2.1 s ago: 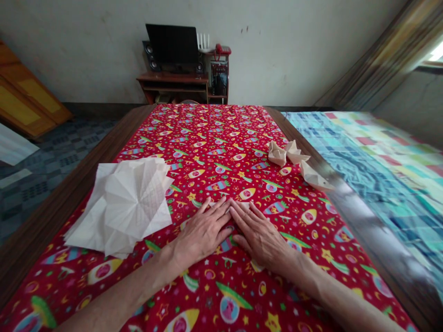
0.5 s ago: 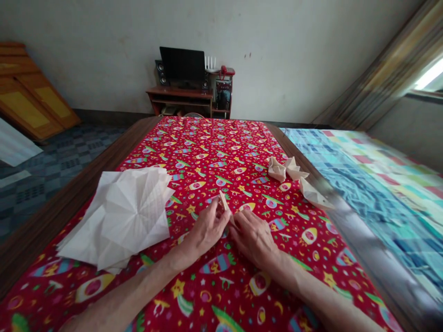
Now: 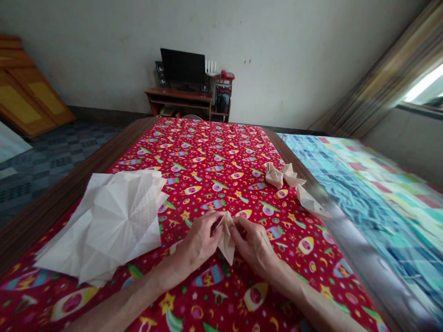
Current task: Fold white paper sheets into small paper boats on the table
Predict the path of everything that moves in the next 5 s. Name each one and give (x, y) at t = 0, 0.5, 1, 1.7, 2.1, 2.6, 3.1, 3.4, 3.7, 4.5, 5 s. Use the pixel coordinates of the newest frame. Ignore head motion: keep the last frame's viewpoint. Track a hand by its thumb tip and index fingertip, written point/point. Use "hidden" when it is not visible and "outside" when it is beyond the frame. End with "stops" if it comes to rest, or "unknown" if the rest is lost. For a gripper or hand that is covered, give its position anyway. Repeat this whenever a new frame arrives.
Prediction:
small folded white paper boat: (227, 236) (229, 238) (229, 228) (275, 171) (276, 172) (280, 173) (275, 174) stops
left hand: (221, 224)/(229, 216) (226, 229)/(231, 211) (225, 216)/(225, 209) (225, 219)/(228, 214) (225, 222)/(230, 221) (225, 223)/(230, 221) (226, 223)/(230, 222) (226, 223)/(230, 222) (226, 225)/(231, 223) (226, 225)/(231, 223) (187, 214)/(201, 207)
right hand: (231, 227)/(232, 234) (234, 228)/(236, 237) (237, 225)/(234, 217) (282, 172)/(279, 174) (280, 168)/(277, 170) (287, 167)/(284, 170) (281, 171)/(278, 175) (278, 173)/(277, 176) (275, 174)/(276, 178) (284, 169)/(282, 174) (236, 228)/(242, 236)

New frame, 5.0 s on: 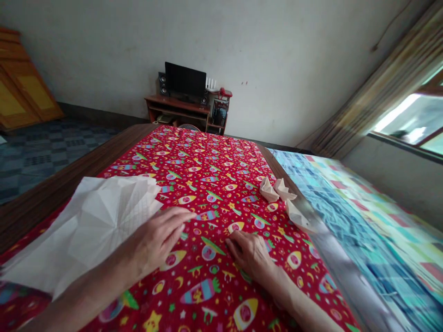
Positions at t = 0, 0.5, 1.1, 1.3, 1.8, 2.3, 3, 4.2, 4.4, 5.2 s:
creased white paper sheet: (116, 226) (120, 221) (124, 215) (161, 221) (211, 238) (211, 253) (211, 257) (212, 236) stops
right hand: (229, 240)/(233, 249) (229, 240)/(234, 248) (229, 240)/(234, 248) (231, 240)/(232, 245) (229, 255)/(215, 250) (235, 268)/(221, 262) (238, 275)/(227, 275) (231, 236)/(236, 247) stops

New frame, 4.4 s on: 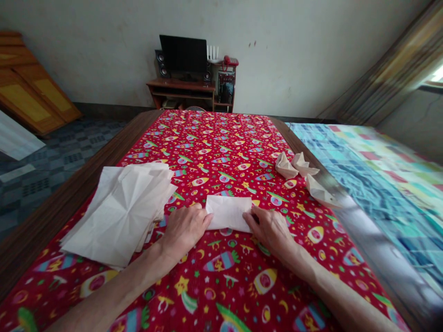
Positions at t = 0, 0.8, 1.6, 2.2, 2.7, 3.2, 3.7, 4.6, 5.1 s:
left hand: (210, 215)/(202, 221) (209, 212)/(202, 218) (238, 248)/(244, 224) (234, 246)/(240, 222) (234, 249)/(237, 223) (219, 250)/(222, 224) (223, 222)/(223, 200) (200, 222)/(218, 205) (207, 215)/(220, 209)
right hand: (247, 214)/(253, 222) (247, 214)/(253, 222) (246, 214)/(254, 223) (249, 213)/(253, 216) (231, 264)/(229, 226) (246, 244)/(241, 218) (243, 223)/(241, 204) (224, 227)/(219, 221) (229, 226)/(218, 218)

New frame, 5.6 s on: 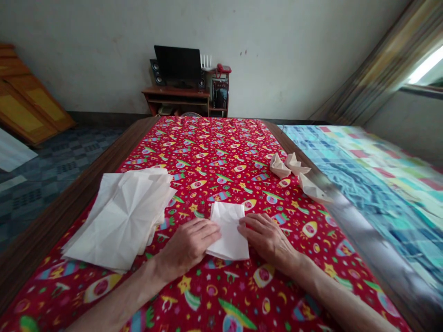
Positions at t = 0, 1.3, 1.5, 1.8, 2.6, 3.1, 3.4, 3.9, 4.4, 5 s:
creased white paper sheet: (228, 231) (225, 219) (227, 219) (227, 218) (226, 217) (226, 216) (227, 216) (226, 217) (227, 218) (231, 214)
left hand: (209, 236)/(223, 237) (213, 220)/(212, 209) (214, 218)/(208, 194) (212, 219)/(211, 195) (229, 241)/(237, 223) (231, 242)/(238, 226) (229, 245)/(237, 224) (221, 244)/(227, 224) (213, 235)/(218, 216) (207, 228)/(212, 202)
right hand: (246, 235)/(238, 231) (242, 219)/(246, 229) (242, 218)/(247, 228) (242, 217)/(247, 227) (243, 217)/(248, 226) (244, 224)/(243, 225) (235, 261)/(231, 228) (233, 252)/(231, 221) (244, 230)/(242, 212) (245, 225)/(250, 231)

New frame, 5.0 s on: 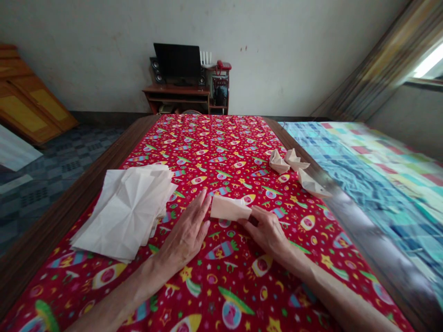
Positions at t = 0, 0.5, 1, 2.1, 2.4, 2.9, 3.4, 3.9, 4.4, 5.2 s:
creased white paper sheet: (230, 208) (228, 205) (224, 206) (224, 206) (225, 205) (223, 206) (224, 207) (222, 208) (233, 220) (224, 217)
left hand: (206, 221)/(211, 196) (215, 226)/(228, 212) (219, 227)/(220, 230) (213, 217)/(214, 215) (219, 225)/(229, 218) (220, 241)/(228, 220) (204, 243)/(214, 227) (210, 232)/(217, 226) (219, 217)/(226, 212) (212, 226)/(221, 217)
right hand: (243, 218)/(248, 224) (235, 216)/(238, 223) (236, 225)/(234, 228) (239, 232)/(231, 224) (237, 232)/(231, 227) (236, 233)/(232, 226) (240, 230)/(238, 229) (239, 201)/(238, 192) (243, 241)/(237, 242) (232, 245)/(226, 241)

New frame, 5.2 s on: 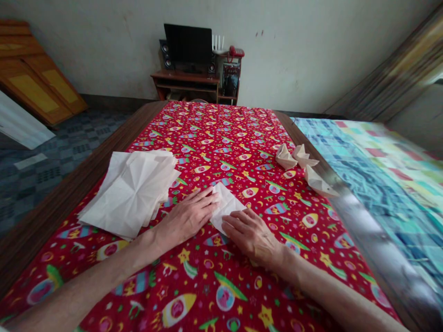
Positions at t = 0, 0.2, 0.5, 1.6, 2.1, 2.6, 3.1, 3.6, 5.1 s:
left hand: (212, 214)/(222, 207) (211, 214)/(221, 209) (210, 221)/(221, 212) (210, 229)/(222, 218) (211, 230)/(223, 218) (211, 233)/(224, 221) (212, 235)/(221, 224) (208, 233)/(222, 223) (221, 210)/(233, 185)
right hand: (231, 234)/(225, 231) (229, 234)/(223, 231) (229, 219)/(232, 226) (228, 210)/(235, 215) (227, 212)/(235, 216) (227, 211)/(234, 216) (230, 222)/(221, 211) (242, 253)/(233, 224) (246, 219)/(250, 219)

